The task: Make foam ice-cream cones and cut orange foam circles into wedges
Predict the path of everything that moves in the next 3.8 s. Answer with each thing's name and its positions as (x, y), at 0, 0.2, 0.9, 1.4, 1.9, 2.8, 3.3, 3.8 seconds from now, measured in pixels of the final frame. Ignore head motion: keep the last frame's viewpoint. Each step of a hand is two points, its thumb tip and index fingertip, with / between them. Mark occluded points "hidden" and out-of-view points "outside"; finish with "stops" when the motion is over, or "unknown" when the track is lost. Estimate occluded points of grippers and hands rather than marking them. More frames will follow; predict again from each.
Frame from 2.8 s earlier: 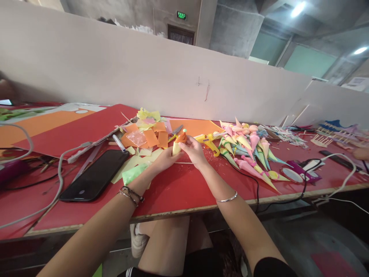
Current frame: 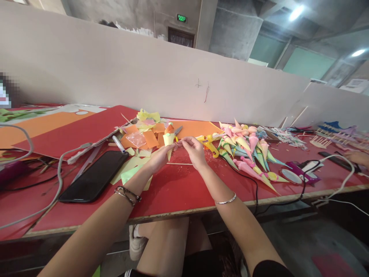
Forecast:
yellow foam ice-cream cone with orange top: (169, 138) (170, 138) (170, 139) (173, 141) (176, 144) stops
left hand: (176, 144)/(174, 151) (176, 144)/(174, 151) (177, 144)/(175, 151) (180, 146)/(177, 158) (183, 149)/(178, 161) (185, 152)/(178, 163) stops

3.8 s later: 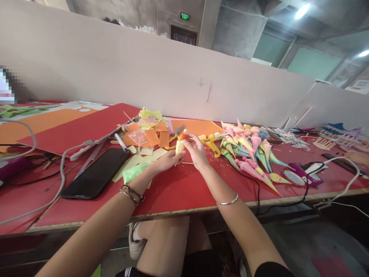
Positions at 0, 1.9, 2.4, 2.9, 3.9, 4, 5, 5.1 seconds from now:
yellow foam ice-cream cone with orange top: (180, 145) hidden hidden (172, 139) (174, 139) (175, 140) stops
right hand: (184, 140)/(183, 133) (175, 147)/(178, 153) (178, 146)/(178, 152) (192, 135)/(189, 141) (188, 136)/(186, 138) (189, 136)/(187, 139) (189, 137)/(188, 136) (190, 136)/(187, 136)

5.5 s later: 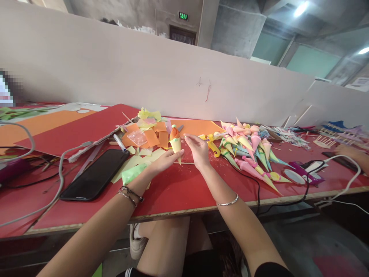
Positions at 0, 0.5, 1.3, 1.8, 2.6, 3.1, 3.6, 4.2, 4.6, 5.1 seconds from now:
yellow foam ice-cream cone with orange top: (176, 142) (177, 145) (178, 145) (178, 145) (176, 145) (170, 137) stops
left hand: (186, 151)/(179, 160) (188, 153)/(180, 162) (188, 154)/(181, 163) (188, 153)/(181, 162) (184, 150)/(176, 157) (178, 142)/(173, 151) (175, 141)/(180, 147) (177, 141)/(176, 149) (176, 140)/(174, 150) (177, 140)/(172, 151)
right hand: (185, 138)/(184, 135) (181, 141)/(181, 139) (182, 140)/(182, 134) (182, 140)/(180, 132) (179, 142)/(179, 135) (182, 139)/(179, 140) (174, 147)/(170, 145) (188, 137)/(187, 141) (184, 140)/(186, 141) (182, 140)/(181, 139)

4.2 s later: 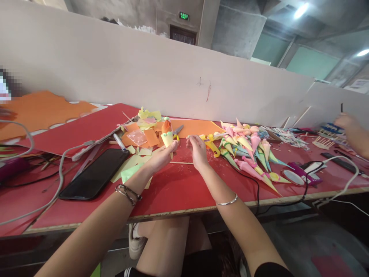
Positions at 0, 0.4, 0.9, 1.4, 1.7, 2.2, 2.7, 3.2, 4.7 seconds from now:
yellow foam ice-cream cone with orange top: (167, 137) (167, 137) (168, 137) (168, 136) (167, 136) (168, 137) (169, 136) (174, 139) (177, 143)
left hand: (177, 141)/(176, 149) (177, 140)/(174, 150) (177, 140)/(172, 151) (177, 140)/(171, 150) (177, 140)/(172, 150) (177, 140)/(170, 151) (178, 141)/(170, 153) (180, 144)/(173, 155) (183, 148)/(176, 157)

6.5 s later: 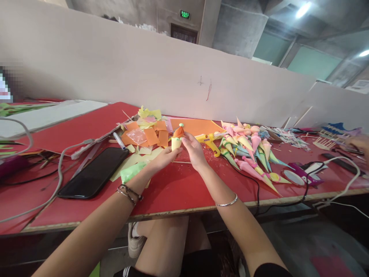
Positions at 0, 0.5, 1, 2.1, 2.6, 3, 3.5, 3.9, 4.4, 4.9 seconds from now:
yellow foam ice-cream cone with orange top: (176, 142) (177, 144) hidden (166, 137) (168, 138) (169, 138) (170, 139) stops
right hand: (182, 137)/(178, 131) (176, 143)/(177, 134) (178, 142)/(174, 140) (177, 147)/(175, 146) (179, 149)/(173, 147) (178, 149)/(173, 148) (178, 147)/(175, 148) (180, 143)/(179, 144) (185, 137)/(181, 141) (184, 138)/(185, 140)

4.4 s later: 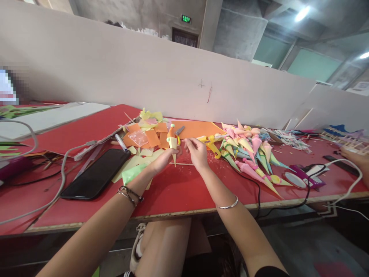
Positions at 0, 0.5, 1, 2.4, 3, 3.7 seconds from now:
yellow foam ice-cream cone with orange top: (172, 142) (173, 142) (175, 143) (178, 146) stops
left hand: (179, 152)/(177, 155) (179, 152)/(179, 155) (181, 153)/(179, 158) (184, 155)/(180, 162) (184, 157)/(181, 162) (189, 158)/(187, 162)
right hand: (186, 139)/(182, 143) (185, 139)/(186, 142) (185, 140)/(183, 139) (181, 142)/(181, 140) (180, 143)/(178, 138) (178, 144)/(180, 139)

